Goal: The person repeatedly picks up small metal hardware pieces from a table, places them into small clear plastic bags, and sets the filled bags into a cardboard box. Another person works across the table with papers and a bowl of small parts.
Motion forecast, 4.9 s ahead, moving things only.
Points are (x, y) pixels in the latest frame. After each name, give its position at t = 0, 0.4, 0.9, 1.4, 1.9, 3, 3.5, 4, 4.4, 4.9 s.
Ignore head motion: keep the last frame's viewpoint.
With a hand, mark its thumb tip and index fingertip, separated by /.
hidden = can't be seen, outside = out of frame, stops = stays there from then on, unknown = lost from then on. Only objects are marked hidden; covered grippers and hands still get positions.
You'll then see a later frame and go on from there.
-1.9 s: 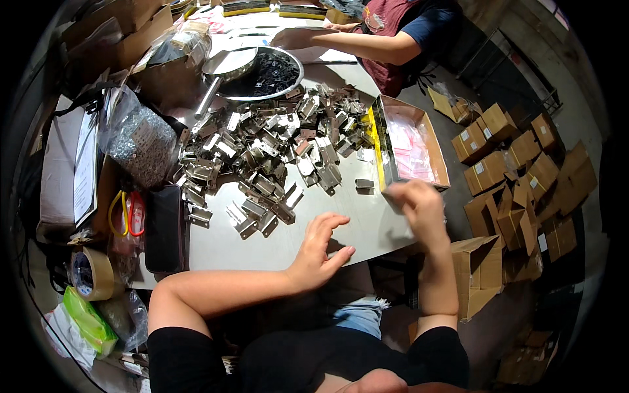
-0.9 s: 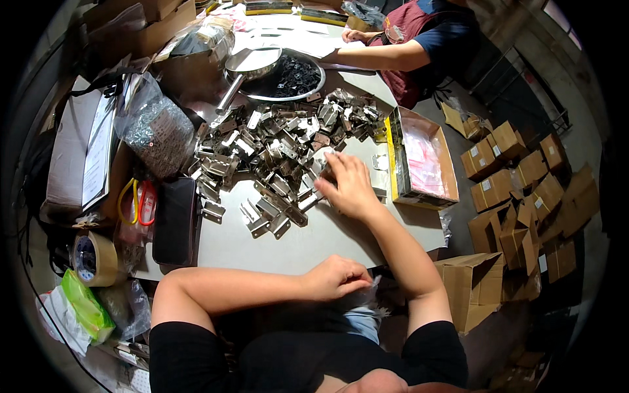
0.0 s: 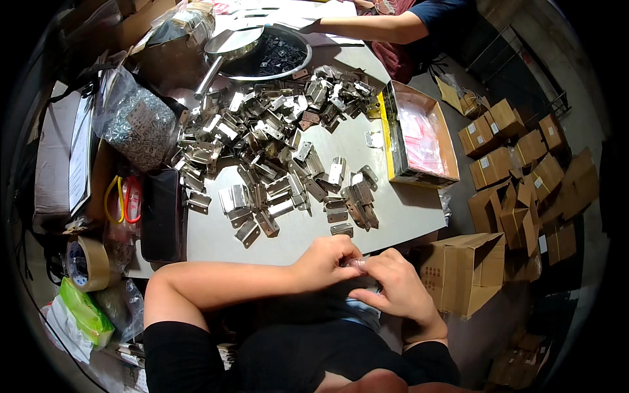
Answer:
small clear zip bag: (358, 267) (360, 298) (356, 294) (358, 284) (356, 269) (358, 269) (359, 269) (359, 269) (360, 270) (357, 265)
small metal bracket: (341, 230) (341, 230) (347, 231) (335, 217) (368, 235) hidden hidden hidden hidden hidden
small metal bracket: (337, 214) (337, 214) (337, 214) (335, 220) (367, 237) hidden hidden hidden hidden hidden
small metal bracket: hidden hidden hidden hidden hidden hidden hidden (333, 204) (330, 215) (362, 231)
left hand: (356, 275)/(358, 259) (352, 310)/(369, 290) (349, 303)/(366, 285) (354, 297)/(370, 276) (362, 282)/(371, 256) (366, 288)/(374, 266) (366, 289)/(375, 267) (367, 289)/(375, 265) (365, 289)/(370, 265) (368, 283)/(373, 262)
right hand: (354, 296)/(360, 269) (368, 247)/(371, 244) (356, 227)/(352, 221) (347, 209)/(346, 203) (374, 238)/(371, 235) (349, 169)/(353, 165) (335, 196)/(332, 180) (343, 204)/(346, 200) (341, 223)/(345, 216) (371, 241)/(374, 232)

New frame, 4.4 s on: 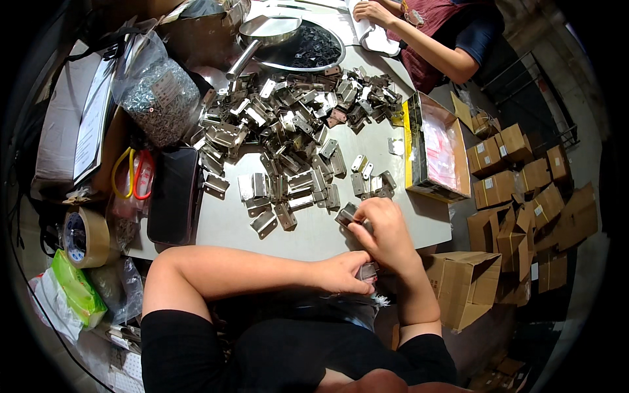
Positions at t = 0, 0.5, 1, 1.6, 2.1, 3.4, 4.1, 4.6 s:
small metal bracket: (347, 215) (377, 234) (367, 265) hidden hidden hidden hidden hidden
small metal bracket: hidden hidden (386, 223) (382, 218) (384, 235) (369, 272) hidden hidden
small metal bracket: hidden hidden hidden (361, 206) (361, 206) (361, 206) (361, 207) (374, 201)
right hand: (356, 225)/(361, 217) (385, 245)/(389, 237) (378, 272)/(376, 263) (383, 221)/(387, 210) (387, 237)/(390, 226) (379, 272)/(377, 262) (370, 225)/(366, 209) (379, 211)/(377, 190)

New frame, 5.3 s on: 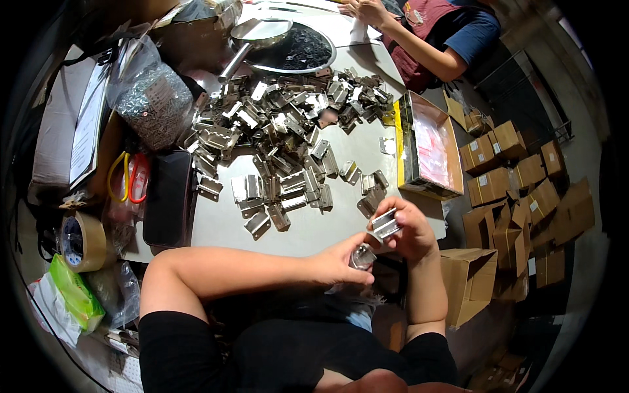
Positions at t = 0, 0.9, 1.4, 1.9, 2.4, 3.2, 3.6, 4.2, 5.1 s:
small clear zip bag: (362, 260) (361, 255) (357, 256) (363, 234) (360, 230) (364, 244) (461, 258) hidden hidden
small metal bracket: (384, 225) (364, 246) hidden hidden hidden hidden hidden hidden hidden
left hand: (374, 281)/(381, 249) (379, 273)/(381, 230) (378, 270)/(378, 232) (366, 251)/(369, 221) (365, 242)/(367, 214) (354, 231)/(352, 232) (352, 235)/(350, 231) (356, 238)/(353, 229) (362, 241)/(359, 232)
right hand: (397, 215)/(380, 210) (372, 258)/(372, 248) (371, 261)/(370, 251) (373, 252)/(378, 244) (368, 242)/(370, 234) (375, 246)/(383, 244) (468, 262)/(469, 269) (429, 164)/(432, 159) (454, 168)/(461, 158)

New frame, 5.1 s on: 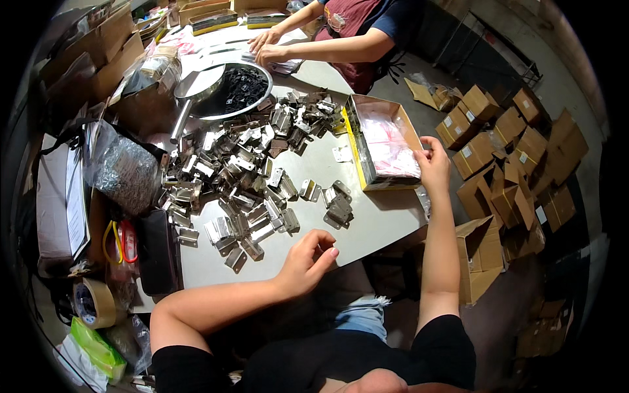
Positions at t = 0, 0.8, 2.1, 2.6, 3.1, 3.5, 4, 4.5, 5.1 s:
small clear zip bag: (413, 157) (348, 258) (336, 269) (344, 284) (342, 285) (344, 287) (343, 287) (344, 287) (335, 270)
small metal bracket: hidden hidden (334, 220) (343, 233) (348, 209) (348, 224) (327, 215) (328, 223) (346, 254)
left hand: (335, 252)/(331, 243) (342, 261)/(346, 253) (345, 281)/(349, 241) (346, 292)/(360, 264) (347, 292)/(361, 267) (347, 294)/(361, 269) (348, 294)/(361, 269) (348, 294)/(361, 270) (349, 283)/(355, 256)
right hand: (415, 153)/(420, 142) (360, 263)/(365, 234) (344, 229)/(339, 221) (350, 234)/(353, 232) (351, 208)/(357, 202) (349, 237)/(352, 221) (337, 222)/(335, 211) (334, 237)/(338, 230) (359, 255)/(352, 250)

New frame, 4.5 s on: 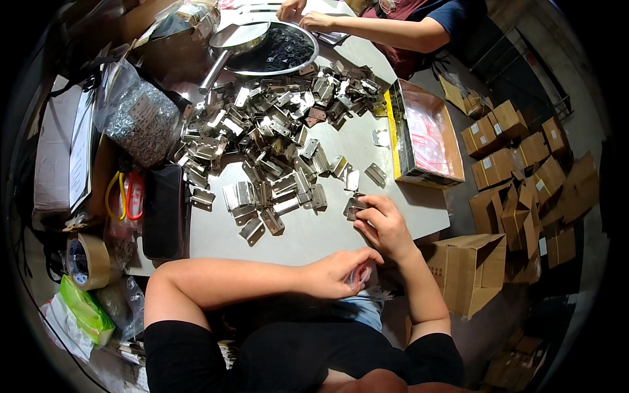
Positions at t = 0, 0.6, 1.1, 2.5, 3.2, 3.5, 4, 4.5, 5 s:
small clear zip bag: (360, 277) (354, 258) stops
small metal bracket: (355, 207) (370, 244) hidden hidden hidden hidden hidden hidden hidden
small metal bracket: (354, 211) (354, 211) (362, 207) (358, 256) hidden hidden hidden hidden hidden
small metal bracket: (375, 175) (375, 175) (375, 175) (375, 175) (373, 176) (365, 179) (363, 178) (360, 178) (352, 176)
small metal bracket: (340, 167) (340, 167) (340, 167) (340, 167) (340, 167) (340, 167) (340, 165) (366, 161) (354, 175)
left hand: (362, 285)/(381, 263) (366, 274)/(376, 247) (365, 284)/(377, 257) (367, 273)/(374, 247) (367, 281)/(378, 251) stops
right hand: (358, 223)/(364, 216) (382, 247)/(377, 241) (376, 212)/(375, 206) (366, 257)/(363, 248) (378, 187)/(385, 184) (370, 186)/(375, 182) (336, 174)/(345, 156) (364, 172)/(367, 165) (361, 183)/(367, 179)

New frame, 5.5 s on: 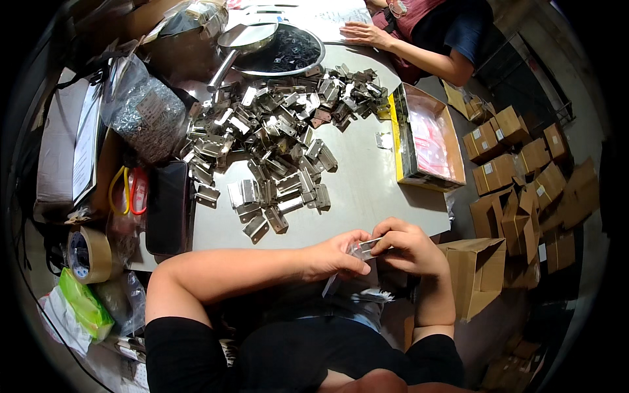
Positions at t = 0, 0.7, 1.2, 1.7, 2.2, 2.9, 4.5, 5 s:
small clear zip bag: (355, 256) (359, 262) (362, 281) (361, 281) (359, 280) (360, 275) (360, 257) (357, 251)
small metal bracket: (322, 196) (322, 196) (354, 209) (359, 204) (359, 219) (376, 222) (367, 252) hidden
left hand: (369, 271)/(374, 246) (369, 285)/(381, 257) (370, 298)/(377, 277) (362, 304)/(376, 281) (361, 301)/(375, 279) (366, 296)/(376, 274) (368, 282)/(373, 239) (361, 246)/(367, 227)
right hand: (382, 260)/(377, 253) (356, 219)/(355, 215) (362, 208)/(369, 205) (375, 204)/(367, 196) (356, 239)/(358, 203) (383, 227)/(376, 213) (379, 257)/(383, 254) (362, 267)/(366, 261)

